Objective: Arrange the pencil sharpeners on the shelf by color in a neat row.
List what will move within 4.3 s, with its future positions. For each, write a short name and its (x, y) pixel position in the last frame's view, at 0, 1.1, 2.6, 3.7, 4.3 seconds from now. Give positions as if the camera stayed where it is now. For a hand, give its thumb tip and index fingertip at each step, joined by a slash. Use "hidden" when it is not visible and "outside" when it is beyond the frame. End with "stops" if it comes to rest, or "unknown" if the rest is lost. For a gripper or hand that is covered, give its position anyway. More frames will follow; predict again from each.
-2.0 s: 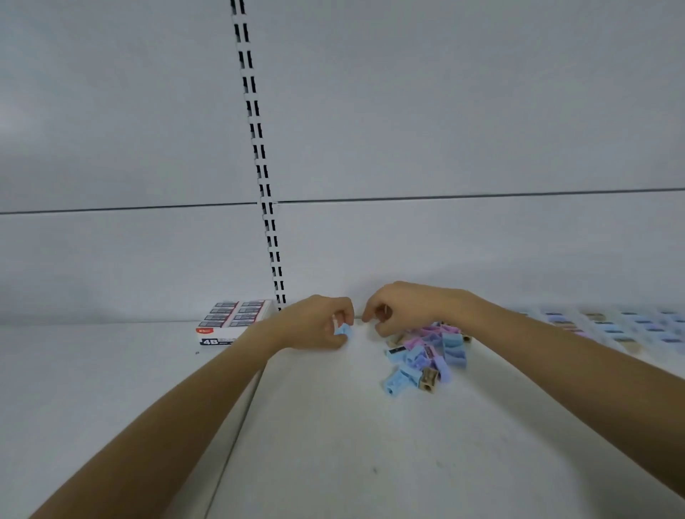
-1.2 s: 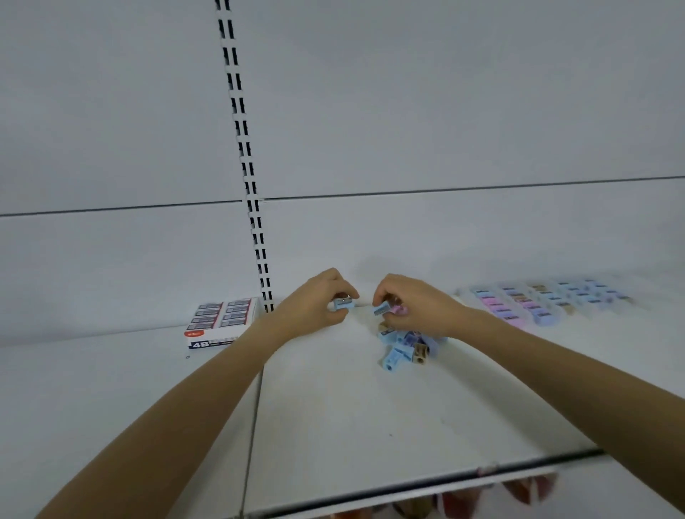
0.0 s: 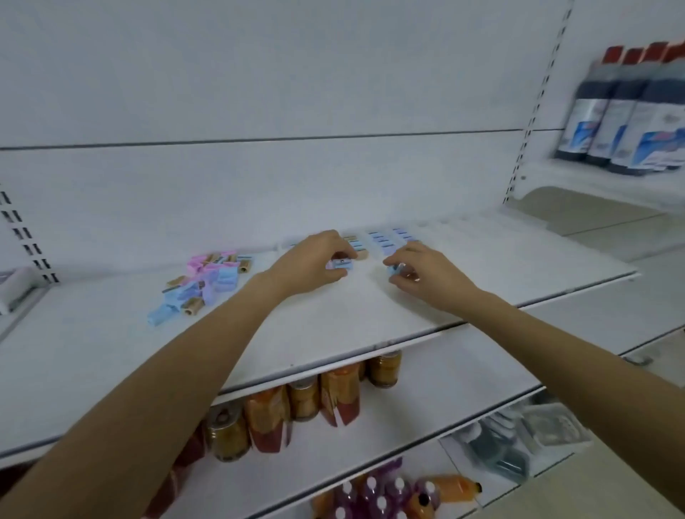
light blue pencil sharpener: (341, 264) (358, 236) (365, 259) hidden (365, 259)
light blue pencil sharpener: (395, 270) (393, 233) (393, 255) hidden (395, 253)
left hand: (345, 269)/(352, 254) (360, 237)/(362, 233) (374, 251)/(363, 257) (294, 222)/(287, 221) (128, 291)/(135, 284)
right hand: (392, 277)/(384, 263) (393, 235)/(382, 225) (397, 252)/(394, 252) (346, 240)/(334, 234) (220, 296)/(205, 290)

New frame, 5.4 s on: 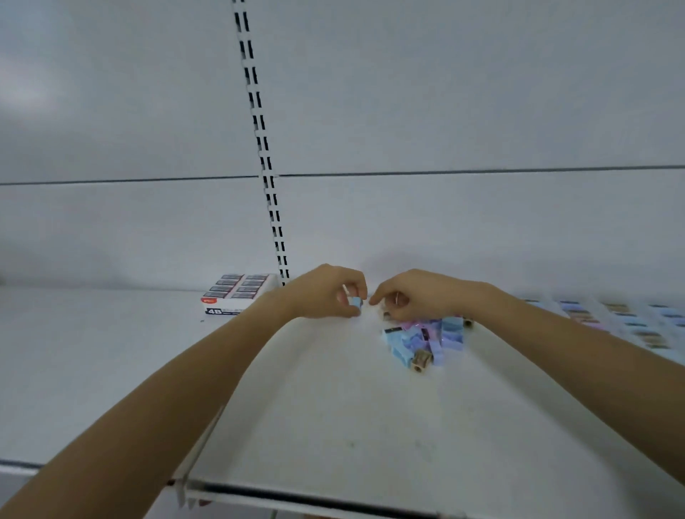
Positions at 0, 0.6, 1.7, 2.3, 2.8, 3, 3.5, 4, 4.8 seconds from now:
light blue pencil sharpener: (354, 303) (351, 297) outside outside outside outside outside outside outside
brown pencil sharpener: (390, 315) (387, 298) outside outside outside outside outside outside outside
left hand: (357, 311)/(361, 301) (350, 301)/(365, 287) outside outside outside outside outside outside outside
right hand: (390, 307)/(368, 302) (381, 306)/(374, 295) outside outside outside outside outside outside outside

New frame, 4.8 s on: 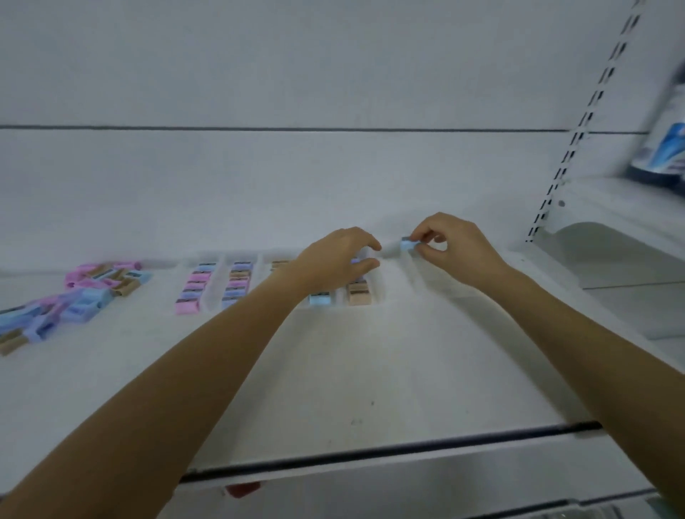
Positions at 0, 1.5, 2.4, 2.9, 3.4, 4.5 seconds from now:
light blue pencil sharpener: (408, 245) (385, 259) hidden hidden hidden hidden
light blue pencil sharpener: hidden hidden hidden hidden (15, 314) outside
pink pencil sharpener: hidden hidden hidden hidden (67, 267) (35, 264)
left hand: (378, 259)/(380, 246) (382, 262)/(371, 252) outside/(10, 302) outside (13, 308)/(38, 297) (0, 274)/(11, 259)
right hand: (419, 244)/(412, 241) (391, 248)/(387, 242) (147, 329)/(144, 332) (34, 322)/(32, 322) (73, 262)/(60, 259) (45, 273)/(24, 264)

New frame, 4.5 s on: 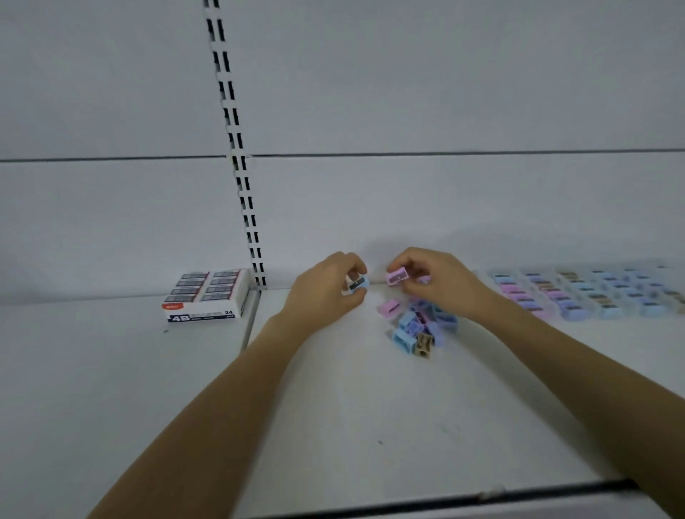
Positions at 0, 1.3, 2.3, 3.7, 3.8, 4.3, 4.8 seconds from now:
light blue pencil sharpener: (358, 284) outside outside outside stops
pink pencil sharpener: (397, 276) outside outside outside outside outside hidden
left hand: (364, 285)/(365, 271) outside outside outside outside outside/(678, 296) (656, 430)/(599, 406)
right hand: (400, 284)/(388, 276) outside outside outside outside outside (659, 450)/(608, 446)

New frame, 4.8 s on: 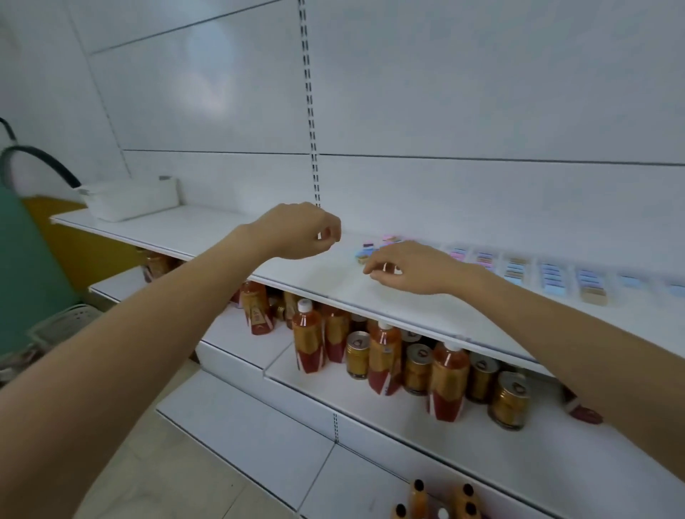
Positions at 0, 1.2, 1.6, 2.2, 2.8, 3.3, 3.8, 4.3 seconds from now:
pink pencil sharpener: hidden (370, 236) (365, 235) (363, 232) (473, 281) (671, 363) outside outside
light blue pencil sharpener: hidden hidden (351, 244) (353, 236) (462, 310) outside outside outside
left hand: (333, 233)/(338, 236) (371, 241)/(371, 240) (364, 238)/(370, 234) (357, 233)/(369, 231) (459, 281)/(474, 279) (653, 365)/(675, 358) outside outside
right hand: (371, 272)/(364, 275) (373, 243)/(373, 243) (367, 252)/(368, 250) (366, 247)/(368, 238) (463, 318)/(468, 304) outside outside outside

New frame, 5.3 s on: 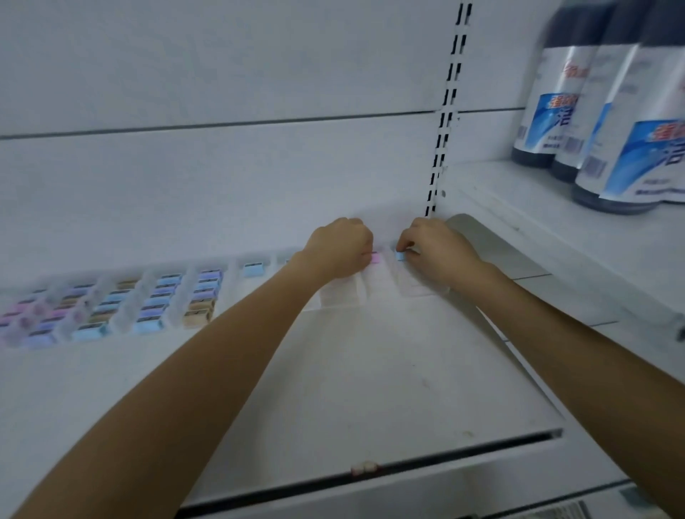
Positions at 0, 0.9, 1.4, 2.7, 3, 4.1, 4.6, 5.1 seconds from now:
pink pencil sharpener: (375, 258) (363, 270) (353, 280) hidden hidden hidden hidden hidden
light blue pencil sharpener: (401, 255) (394, 268) (388, 279) hidden hidden hidden hidden hidden
light blue pencil sharpener: hidden hidden hidden outside outside outside outside (3, 441)
left hand: (374, 246)/(366, 246) (331, 218)/(335, 221) (62, 296)/(80, 299) outside outside outside outside outside/(37, 416)
right hand: (411, 243)/(400, 245) (361, 248)/(346, 244) (144, 342)/(135, 341) outside outside outside outside outside

